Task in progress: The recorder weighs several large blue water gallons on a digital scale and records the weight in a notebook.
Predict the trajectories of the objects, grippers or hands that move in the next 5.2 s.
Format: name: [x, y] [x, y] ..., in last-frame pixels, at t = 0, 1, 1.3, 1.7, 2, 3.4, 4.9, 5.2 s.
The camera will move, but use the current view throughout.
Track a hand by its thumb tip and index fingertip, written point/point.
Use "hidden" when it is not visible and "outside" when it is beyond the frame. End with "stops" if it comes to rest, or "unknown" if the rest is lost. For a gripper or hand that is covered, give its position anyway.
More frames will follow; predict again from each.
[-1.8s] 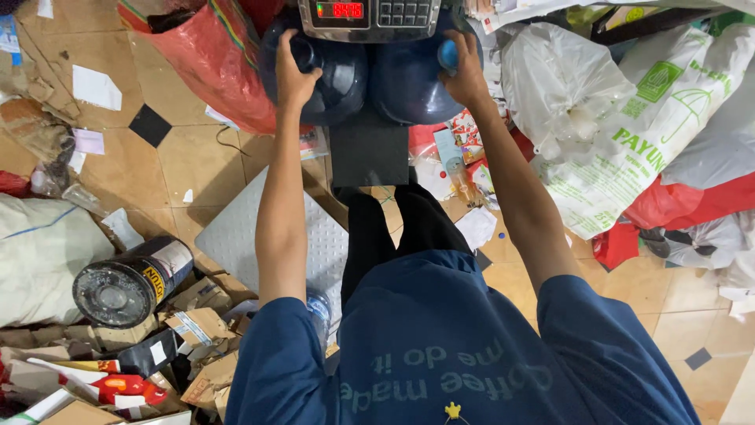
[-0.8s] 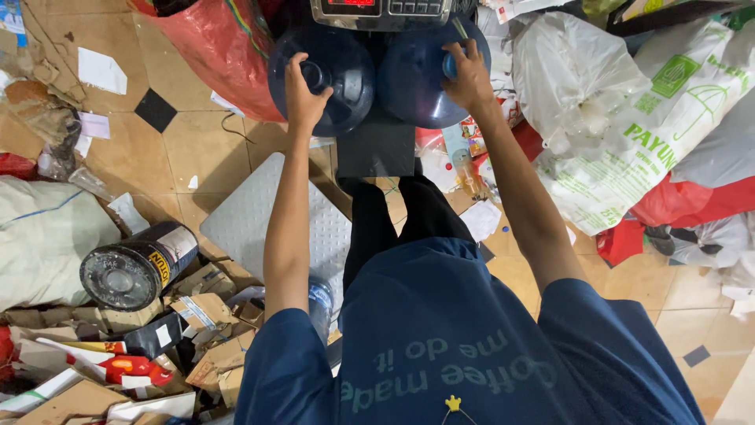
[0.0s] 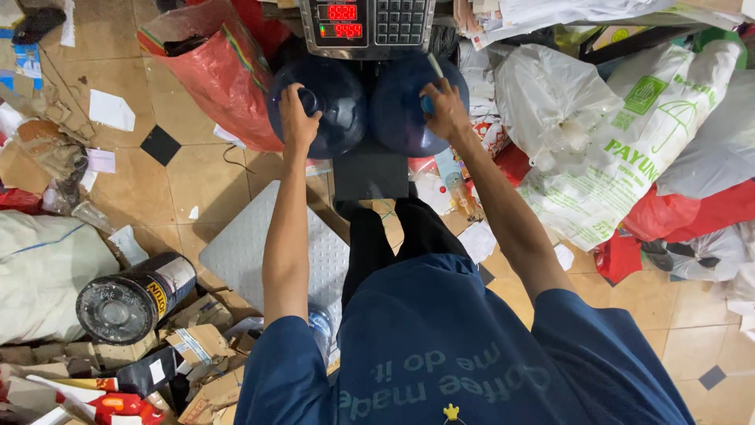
uncapped dark blue water gallon: [319, 106] [319, 115] [315, 116] [322, 112] [318, 97] [334, 105] stops
blue-capped water gallon with white strip: [418, 105] [418, 140] [418, 140] [417, 135] [416, 109] [403, 168] [393, 168] [393, 168]
left hand: [320, 114]/[302, 86] [323, 121]/[299, 92] [318, 118]/[290, 92] [328, 117]/[313, 95] [321, 106]/[312, 82] [343, 98]/[319, 81] [315, 393]/[307, 415] [293, 387]/[285, 411]
right hand: [429, 115]/[421, 92] [429, 156]/[422, 120] [430, 160]/[439, 114] [426, 148]/[429, 121] [427, 128]/[415, 105] [407, 186]/[405, 164] [337, 364]/[313, 369] [320, 377]/[297, 384]

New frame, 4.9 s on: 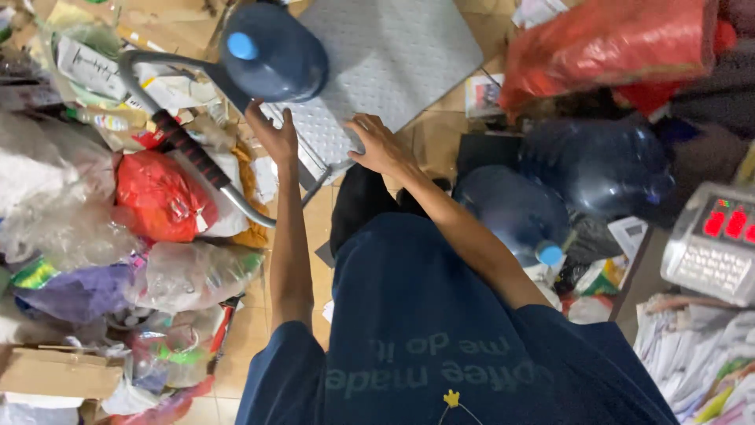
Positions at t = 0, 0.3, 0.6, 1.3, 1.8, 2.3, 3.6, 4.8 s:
blue-capped water gallon with white strip: [513, 215] [513, 215] [513, 215] [513, 215] [520, 226] [528, 240] [549, 246] [566, 238]
blue-capped water gallon: [275, 53] [275, 53] [295, 64] [389, 80] [512, 142] [523, 166] [547, 206] [707, 289]
left hand: [288, 111]/[260, 98] [270, 66]/[236, 50] [281, 60]/[259, 31] [394, 94]/[403, 66] [520, 164]/[543, 155] [528, 184]/[549, 171] [513, 200]/[529, 175] [622, 168]/[651, 163]
right hand: [349, 155]/[345, 124] [312, 121]/[304, 88] [338, 120]/[339, 93] [468, 171]/[491, 155] [535, 238]/[565, 246] [542, 259]/[569, 265] [562, 266]/[602, 270] [587, 262]/[619, 257]

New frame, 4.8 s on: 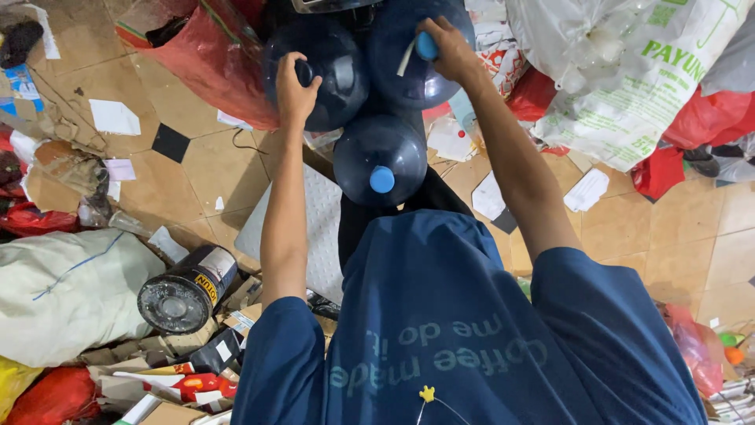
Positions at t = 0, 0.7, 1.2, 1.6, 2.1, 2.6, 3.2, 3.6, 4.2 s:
uncapped dark blue water gallon: [316, 76] [322, 71] [316, 68] [323, 68] [323, 70] [322, 73] [317, 57] stops
blue-capped water gallon with white strip: [420, 53] [429, 45] [431, 40] [429, 42] [430, 46] [429, 51] [425, 31] [426, 26] [419, 26]
left hand: [320, 78]/[303, 57] [324, 77]/[302, 44] [316, 76]/[287, 42] [328, 73]/[308, 46] [330, 85]/[316, 53] [334, 82]/[317, 52] [334, 70]/[305, 23] [320, 52]/[293, 29] [319, 55]/[307, 30]
right hand: [437, 57]/[419, 29] [435, 64]/[437, 0] [442, 54]/outside [438, 50]/[439, 12] [441, 52]/[434, 32] [428, 64]/[426, 15] [420, 42]/[411, 18] [430, 34]/outside [424, 33]/outside

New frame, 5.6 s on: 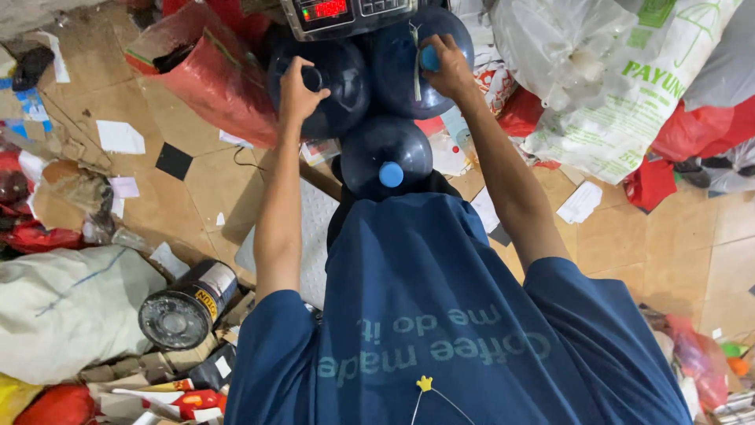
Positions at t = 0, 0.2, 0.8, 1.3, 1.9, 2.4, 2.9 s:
left hand: [329, 90]/[310, 65] [331, 82]/[310, 60] [320, 79]/[293, 52] [316, 80]/[292, 55] [316, 78]/[288, 51] [315, 75]/[290, 50] [312, 81]/[289, 55]
right hand: [426, 74]/[423, 42] [426, 71]/[432, 27] [434, 54]/[445, 9] [423, 57]/[431, 20] [433, 42]/[449, 1] [418, 56]/[427, 17] [412, 55]/[421, 22]

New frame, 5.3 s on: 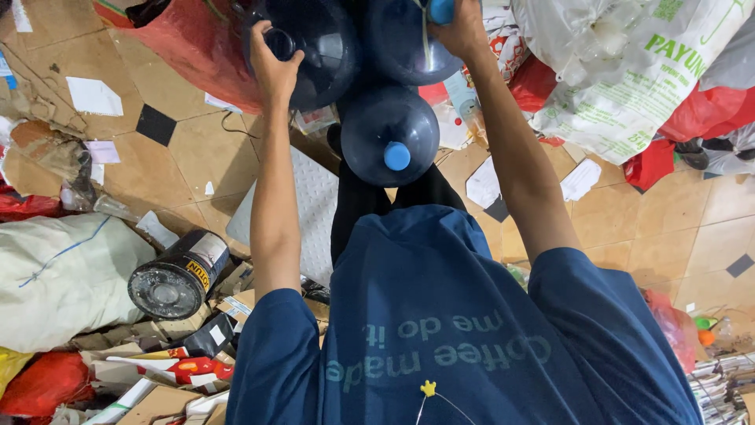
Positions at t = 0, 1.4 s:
left hand: [302, 50]/[270, 22] [318, 63]/[285, 45]
right hand: [428, 26]/outside [443, 41]/outside

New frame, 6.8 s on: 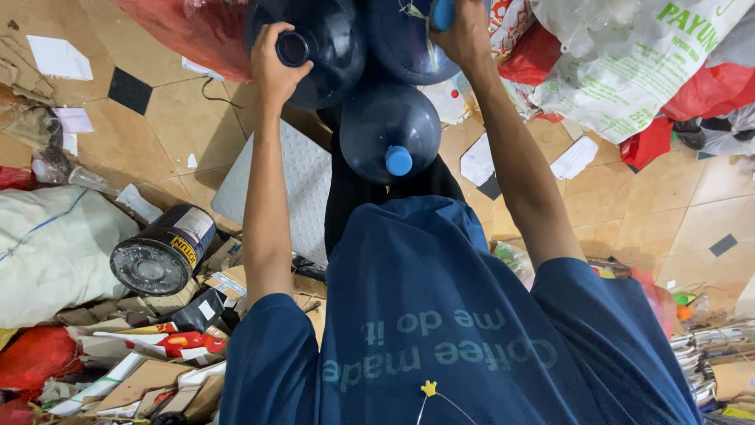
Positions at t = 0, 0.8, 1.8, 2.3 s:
left hand: [311, 60]/[291, 27] [313, 63]/[292, 26] [307, 65]/[282, 21] [301, 65]/[271, 20]
right hand: [433, 29]/outside [438, 39]/outside [447, 42]/outside [449, 42]/outside

